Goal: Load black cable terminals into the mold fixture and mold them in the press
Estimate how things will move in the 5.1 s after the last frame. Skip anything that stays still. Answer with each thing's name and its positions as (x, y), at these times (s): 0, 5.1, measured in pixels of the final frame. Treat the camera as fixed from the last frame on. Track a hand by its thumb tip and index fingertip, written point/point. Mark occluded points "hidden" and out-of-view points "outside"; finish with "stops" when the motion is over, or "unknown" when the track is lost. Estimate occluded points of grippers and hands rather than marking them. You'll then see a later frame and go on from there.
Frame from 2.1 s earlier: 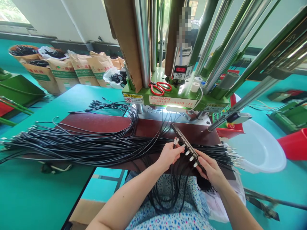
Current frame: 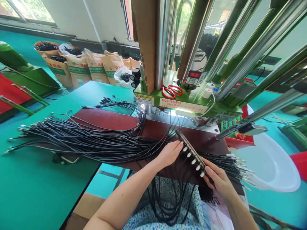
slotted metal fixture bar: (193, 152) (183, 138)
bunch of black cables with metal terminals: (175, 188) (187, 157)
left hand: (183, 143)/(179, 151) (191, 167)/(193, 177)

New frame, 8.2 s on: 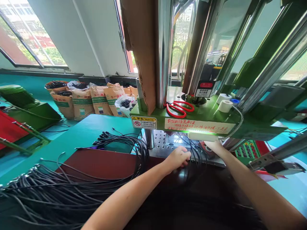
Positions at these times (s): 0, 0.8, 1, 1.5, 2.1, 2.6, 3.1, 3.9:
bunch of black cables with metal terminals: (193, 158) (201, 162) (201, 162) (199, 159) (199, 159) (199, 158) stops
left hand: (192, 155)/(190, 154) (160, 192)/(161, 171) (173, 148)/(171, 149) (176, 138)/(175, 135) (182, 138)/(180, 135) (180, 136)/(180, 135) (184, 138)/(184, 138) (188, 139)/(184, 135)
right hand: (200, 135)/(198, 136) (213, 177)/(208, 171) (208, 146)/(204, 143) (198, 138)/(197, 142) (193, 139)/(193, 139) (191, 136)/(190, 137) (189, 138)/(186, 136) (188, 139)/(187, 138)

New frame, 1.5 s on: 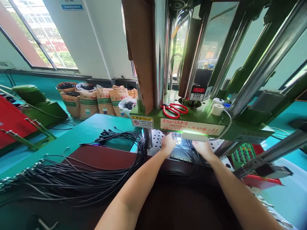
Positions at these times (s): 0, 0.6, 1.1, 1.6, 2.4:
left hand: (173, 140)/(173, 137) (179, 139)/(177, 136) (177, 137)/(177, 137) (181, 139)/(181, 140) (184, 141)/(181, 137)
right hand: (194, 140)/(194, 144) (190, 141)/(190, 141) (188, 139)/(187, 139) (186, 139)/(183, 138) (184, 141)/(184, 140)

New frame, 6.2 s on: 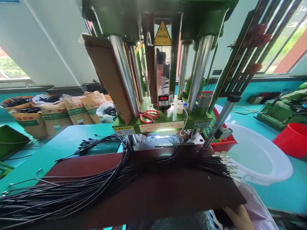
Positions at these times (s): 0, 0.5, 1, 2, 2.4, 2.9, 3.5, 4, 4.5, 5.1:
bunch of black cables with metal terminals: hidden hidden hidden (198, 154) (196, 153) (199, 153) (202, 220) (221, 208) (235, 213) (187, 178)
right hand: (221, 202)/(220, 199) (222, 202)/(222, 201) (226, 204)/(223, 201) (255, 202)/(247, 187) (227, 170)/(222, 180) (226, 168)/(218, 152) (207, 195)/(190, 192) (252, 166)/(242, 169) (254, 182)/(233, 182) (247, 159)/(236, 159)

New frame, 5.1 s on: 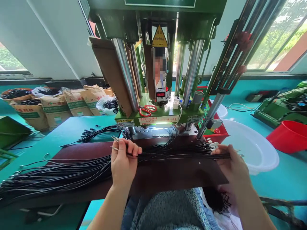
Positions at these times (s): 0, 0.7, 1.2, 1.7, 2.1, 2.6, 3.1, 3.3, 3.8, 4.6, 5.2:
slotted metal fixture bar: (164, 136) (164, 136) (164, 136) (164, 136) (164, 136) (164, 136) (164, 136) (164, 136) (164, 136) (167, 136) (189, 150)
bunch of black cables with metal terminals: (177, 157) (206, 173) (203, 207) (206, 213) (206, 193) (200, 188) (202, 183) (189, 191) (185, 200) (172, 190) (172, 196)
left hand: (127, 140)/(128, 144) (203, 227)/(205, 174) (174, 165)/(181, 164) (183, 174)/(184, 174) (188, 195)/(189, 190) (189, 185)/(185, 192) (207, 181)/(210, 193) (192, 197)/(197, 216) (200, 176)/(202, 189) (178, 154)/(177, 162) (185, 160)/(183, 166)
right hand: (231, 144)/(221, 145) (239, 150)/(231, 156) unknown

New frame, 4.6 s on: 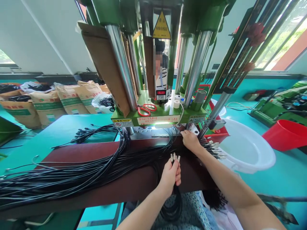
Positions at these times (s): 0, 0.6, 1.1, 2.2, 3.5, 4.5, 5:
slotted metal fixture bar: (167, 136) (190, 151) (193, 152) (191, 153) (189, 154) (188, 155) (184, 156)
bunch of black cables with metal terminals: (174, 195) (173, 201) (179, 200) (179, 201) (179, 201) (176, 199) (175, 200)
left hand: (180, 157)/(178, 164) (187, 162)/(184, 169) (199, 166)/(193, 172) (199, 167)/(189, 168) (193, 161)/(186, 165) (179, 152)/(177, 159) (185, 157)/(181, 163)
right hand: (185, 137)/(180, 134) (196, 162)/(195, 164) (200, 162)/(193, 156) (199, 164)/(193, 155) (198, 165)/(192, 156) (198, 166)/(192, 157) (195, 168)/(189, 159)

